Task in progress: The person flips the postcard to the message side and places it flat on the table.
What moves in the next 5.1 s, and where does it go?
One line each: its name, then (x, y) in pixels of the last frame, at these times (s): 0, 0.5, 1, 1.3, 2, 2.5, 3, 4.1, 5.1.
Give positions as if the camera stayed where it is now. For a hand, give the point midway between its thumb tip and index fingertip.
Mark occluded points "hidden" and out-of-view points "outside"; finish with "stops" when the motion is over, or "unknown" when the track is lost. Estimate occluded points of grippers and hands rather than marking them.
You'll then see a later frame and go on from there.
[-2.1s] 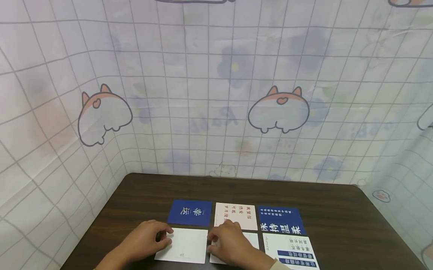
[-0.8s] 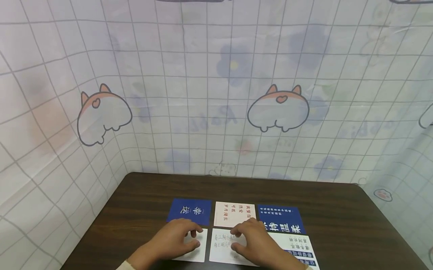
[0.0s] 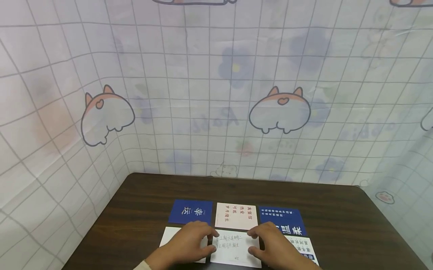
left hand: (216, 238) (226, 239) (236, 240) (241, 240) (249, 239) (254, 239) (259, 240) (264, 245) (265, 243)
right hand: (246, 239) (256, 241) (267, 241) (273, 241) (284, 242) (290, 241) (298, 243) (303, 246) (305, 247)

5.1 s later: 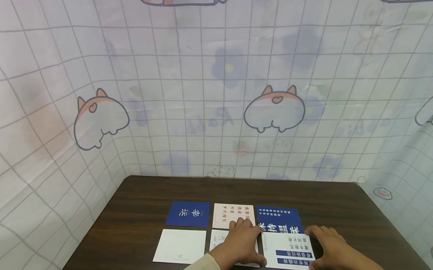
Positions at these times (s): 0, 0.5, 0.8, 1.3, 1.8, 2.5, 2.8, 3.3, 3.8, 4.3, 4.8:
white postcard with blue stripes: (288, 251) (289, 249) (289, 249) (290, 248) (291, 245) (291, 239) (292, 240) (292, 242) (291, 244) (291, 245) (290, 250)
left hand: (262, 243) (263, 242) (263, 240) (263, 233) (261, 229) (262, 233) (263, 231) (261, 235) (263, 236) (265, 238) (265, 242)
right hand: (302, 245) (303, 245) (303, 244) (305, 238) (308, 237) (308, 237) (309, 238) (311, 241) (310, 241) (307, 240) (305, 247)

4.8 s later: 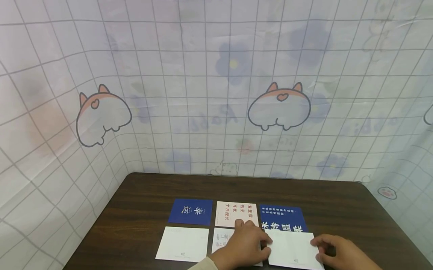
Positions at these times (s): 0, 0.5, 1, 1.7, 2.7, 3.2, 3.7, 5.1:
left hand: (269, 241) (267, 244) (265, 245) (266, 242) (257, 215) (258, 212) stops
right hand: (309, 247) (307, 249) (306, 252) (307, 245) (302, 224) (300, 219) (297, 216) (296, 216)

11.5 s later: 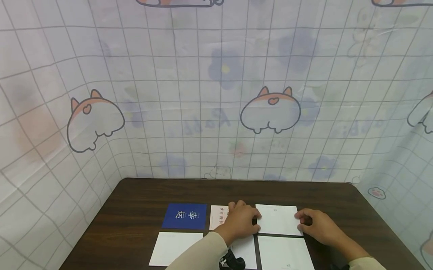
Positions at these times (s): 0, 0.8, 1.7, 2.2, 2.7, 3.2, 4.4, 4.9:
blue postcard with large and small white characters: (279, 220) (278, 221) (289, 214) stops
left hand: (258, 219) (257, 222) (248, 214) (242, 213) (235, 211) (227, 211) (212, 208) (212, 210)
right hand: (292, 219) (292, 222) (284, 215) (277, 213) (270, 211) (266, 210) (255, 210) (250, 211)

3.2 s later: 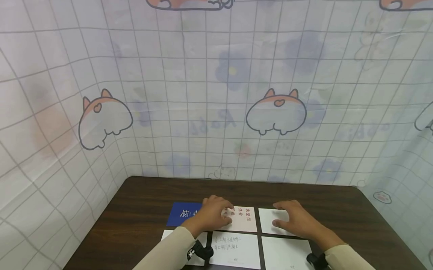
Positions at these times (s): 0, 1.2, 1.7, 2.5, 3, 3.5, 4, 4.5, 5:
pale pink postcard with red characters: (237, 219) (237, 219) (237, 219) (240, 217) (240, 215) (241, 214) (239, 214) (240, 212) (240, 209)
left hand: (232, 211) (216, 208) (217, 209) (217, 211) (217, 211) (218, 210) (218, 208) (217, 202) (215, 206)
right hand: (270, 211) (259, 210) (254, 212) (250, 212) (250, 214) (250, 213) (251, 211) (253, 205) (254, 210)

